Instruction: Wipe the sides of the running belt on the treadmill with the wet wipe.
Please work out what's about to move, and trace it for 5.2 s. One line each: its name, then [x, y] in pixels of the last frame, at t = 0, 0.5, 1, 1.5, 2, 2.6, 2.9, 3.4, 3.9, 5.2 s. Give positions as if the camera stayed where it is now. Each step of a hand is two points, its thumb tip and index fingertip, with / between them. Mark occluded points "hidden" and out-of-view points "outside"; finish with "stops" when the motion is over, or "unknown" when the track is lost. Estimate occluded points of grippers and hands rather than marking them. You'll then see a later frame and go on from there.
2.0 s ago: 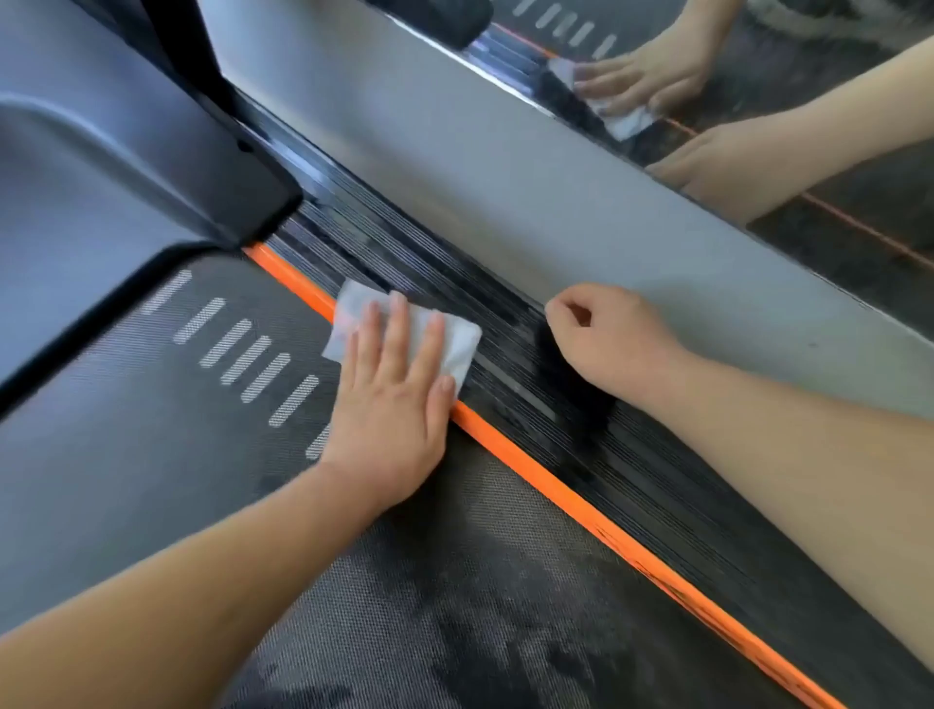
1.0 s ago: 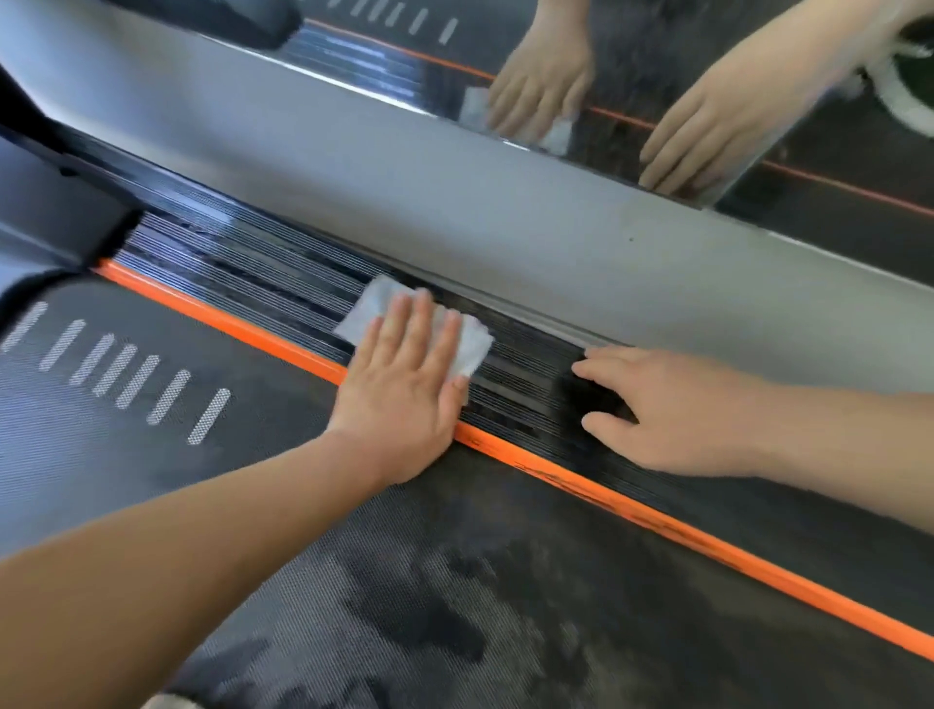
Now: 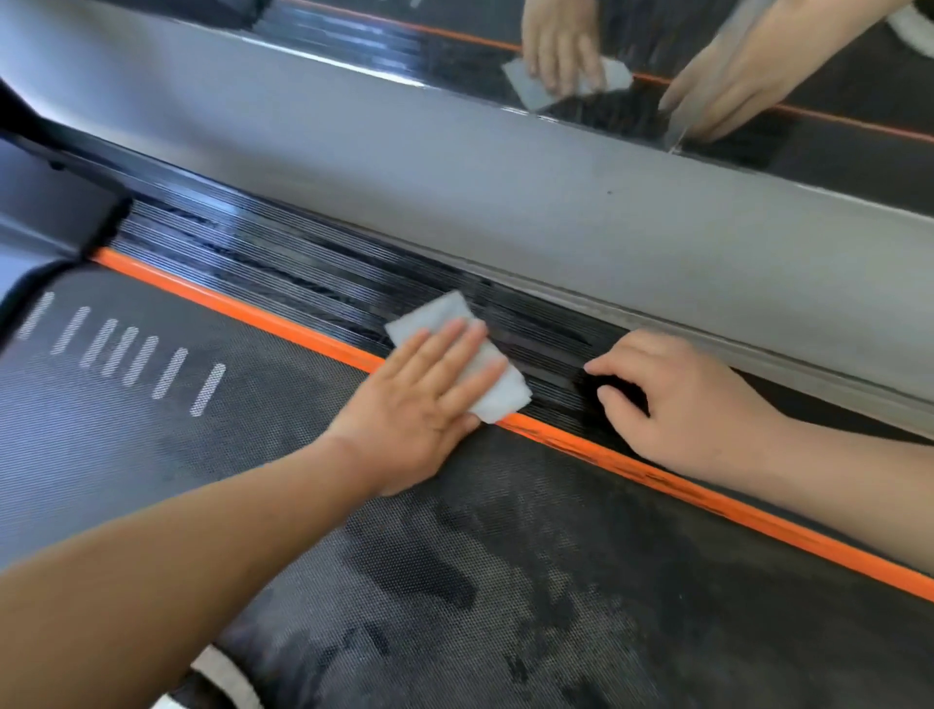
white wet wipe: [460, 357] [500, 372] [520, 353] [498, 334] [725, 396] [536, 375] [570, 367] [822, 460] [829, 480] outside
left hand: [470, 409]/[485, 350] [518, 430]/[535, 367] [552, 409]/[553, 329] [449, 449]/[442, 353] [595, 500]/[594, 401] [633, 641]/[617, 489] [481, 518]/[472, 414] [668, 486]/[710, 404] [754, 532]/[799, 437] outside
right hand: [606, 393]/[587, 378] [573, 383]/[559, 349] [580, 382]/[591, 303] [486, 415]/[473, 343] [680, 472]/[685, 387] [516, 443]/[494, 373] [569, 440]/[552, 379] [786, 523]/[781, 441] [783, 562]/[789, 470] outside

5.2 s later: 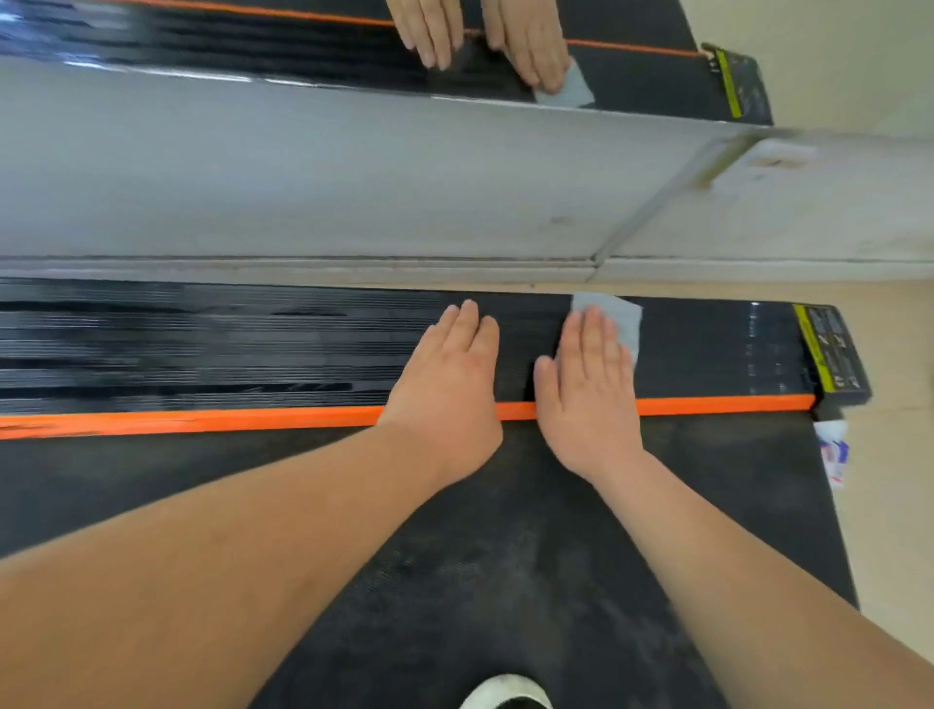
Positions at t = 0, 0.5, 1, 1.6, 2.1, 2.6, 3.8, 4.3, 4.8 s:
white wet wipe: [604, 336] [592, 336] [234, 331] [134, 353] [153, 353] [340, 352] [685, 339] [788, 337] [780, 336]
left hand: [476, 389]/[487, 299] [445, 360]/[471, 279] [165, 326]/[218, 249] [72, 377]/[122, 324] [157, 461]/[190, 367] [336, 440]/[372, 367] [664, 366]/[663, 352] [699, 374]/[742, 341] [699, 347]/[733, 316]
right hand: [546, 359]/[577, 317] [522, 361]/[558, 321] [132, 399]/[179, 320] [128, 424]/[156, 339] [156, 439]/[195, 390] [413, 383]/[397, 319] [656, 376]/[662, 324] [750, 338]/[763, 306] [747, 365]/[762, 328]

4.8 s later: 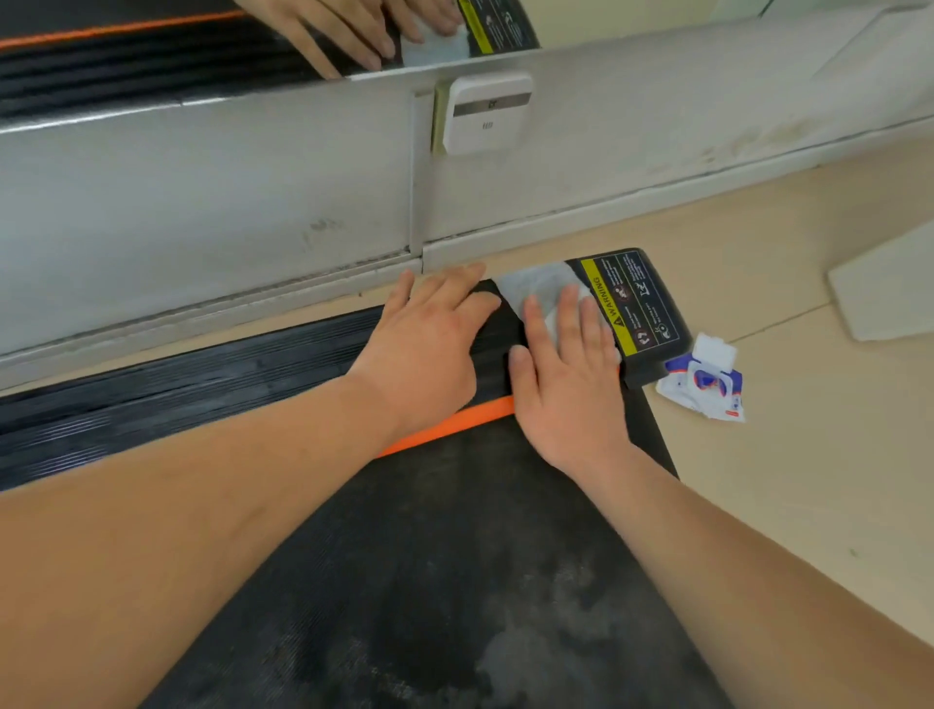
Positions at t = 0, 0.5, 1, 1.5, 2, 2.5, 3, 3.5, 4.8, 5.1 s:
white wet wipe: [555, 307] [609, 300] [621, 296] [631, 292] [640, 288] [673, 308] hidden hidden [184, 468] outside
left hand: [447, 351]/[488, 300] [490, 343]/[525, 297] [495, 354]/[532, 303] [504, 360]/[543, 296] [534, 367]/[562, 302] [511, 377]/[549, 309] [515, 370]/[552, 304] [506, 376]/[550, 308] [166, 370]/[236, 300] outside
right hand: [522, 351]/[540, 300] [628, 319]/[631, 283] [587, 261]/[613, 233] [652, 281]/[656, 276] [638, 333]/[641, 305] [649, 322]/[664, 321] [623, 236]/[632, 256] [663, 301]/[658, 318] [184, 526]/[101, 454] [32, 523]/outside

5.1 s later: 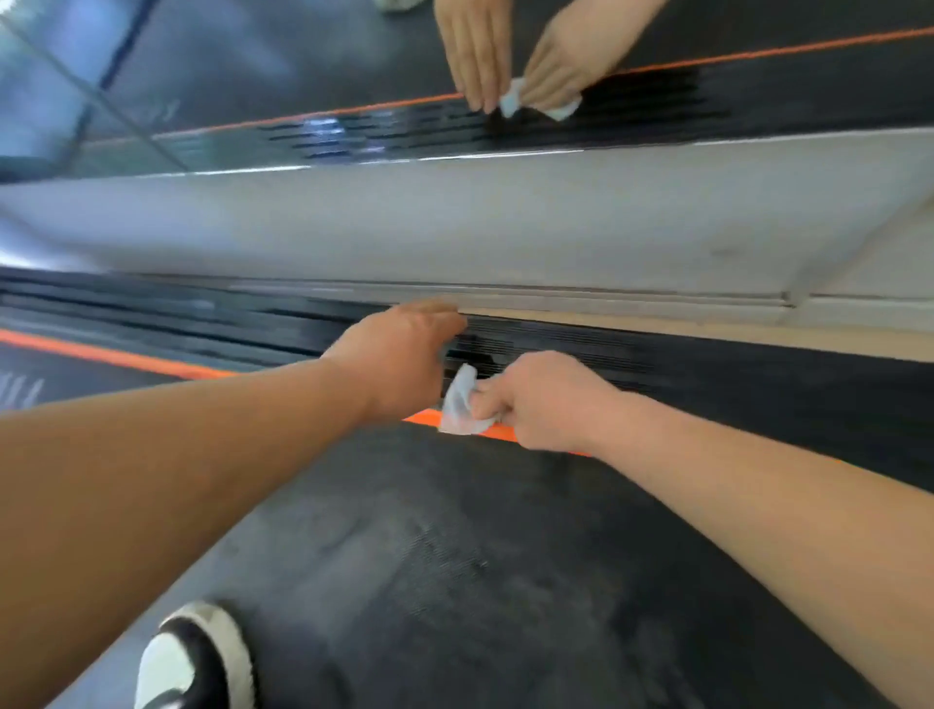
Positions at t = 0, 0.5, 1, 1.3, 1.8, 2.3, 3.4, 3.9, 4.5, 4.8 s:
white wet wipe: [466, 403] [241, 382] [27, 462] outside outside outside outside outside outside outside
left hand: [411, 357]/[449, 334] [192, 424]/[220, 392] [1, 471]/[51, 438] outside outside outside outside outside outside outside
right hand: [490, 404]/[457, 396] [205, 368]/[210, 333] [1, 456]/outside outside outside outside outside outside outside outside

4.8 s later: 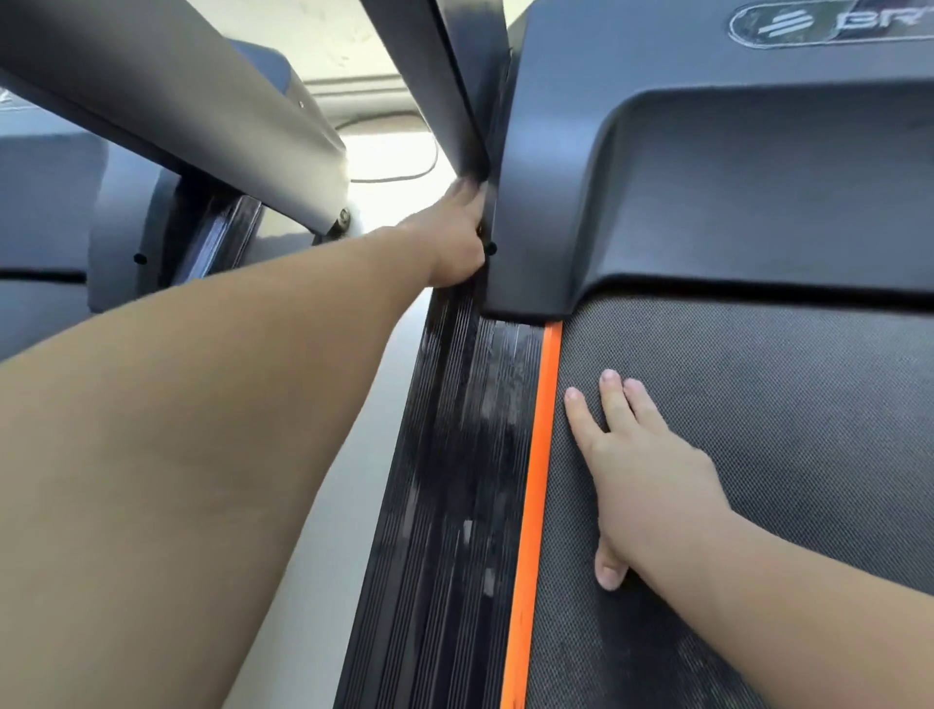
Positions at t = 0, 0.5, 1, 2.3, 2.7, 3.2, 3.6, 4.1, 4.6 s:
white wet wipe: [480, 212] [489, 383] [507, 473] [484, 517] [477, 517] [472, 520] outside outside outside
left hand: [464, 249]/[484, 183] [550, 450]/[531, 371] [578, 569]/[555, 483] [535, 539]/[488, 456] [531, 535]/[482, 455] [528, 527]/[467, 448] outside/[409, 693] outside outside
right hand: [602, 572]/[572, 375] [598, 592]/[567, 376] [594, 601]/[567, 383] [605, 586]/[572, 381] [584, 566]/[573, 485] outside/[574, 589] outside/[578, 593] outside/[581, 623] outside/[573, 611]

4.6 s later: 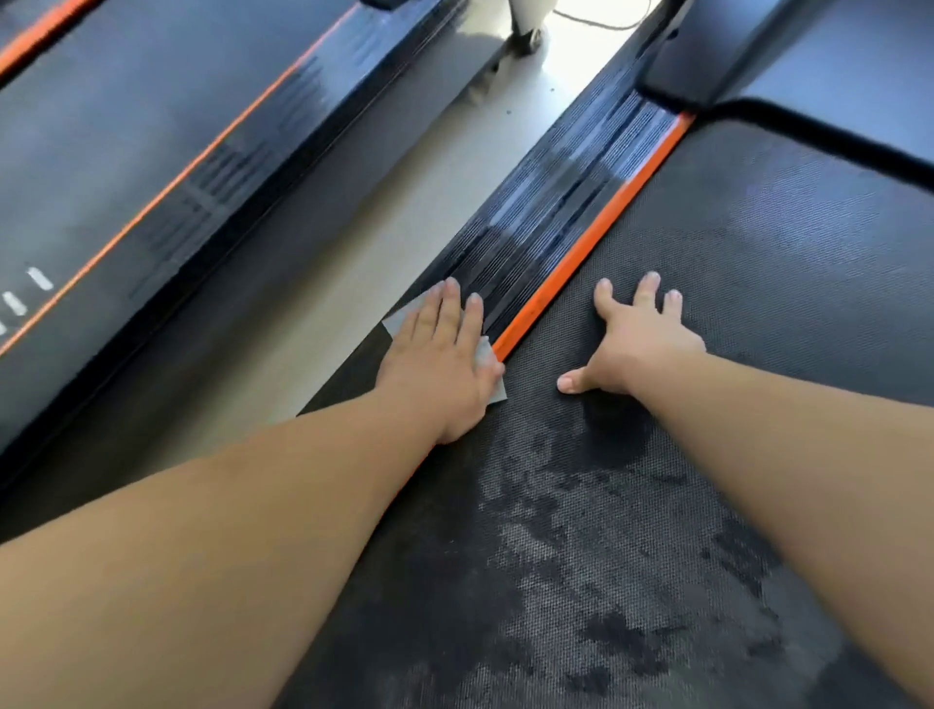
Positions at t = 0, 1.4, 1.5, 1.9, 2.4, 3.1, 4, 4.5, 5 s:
white wet wipe: [445, 342] [376, 421] [395, 399] [337, 464] [224, 627] [217, 602] [206, 607] [221, 586] outside
left hand: [498, 357]/[474, 293] [429, 449]/[398, 364] [447, 428]/[418, 344] [391, 491]/[355, 409] [261, 613]/[228, 523] [279, 629]/[242, 540] [247, 675]/[225, 562] [265, 649]/[247, 537] outside
right hand: [555, 390]/[606, 277] [377, 559]/[452, 441] [380, 562]/[452, 440] [385, 558]/[455, 442] [320, 633]/[385, 514] [318, 631]/[381, 507] outside/[314, 639] outside/[315, 637] outside/[322, 640]

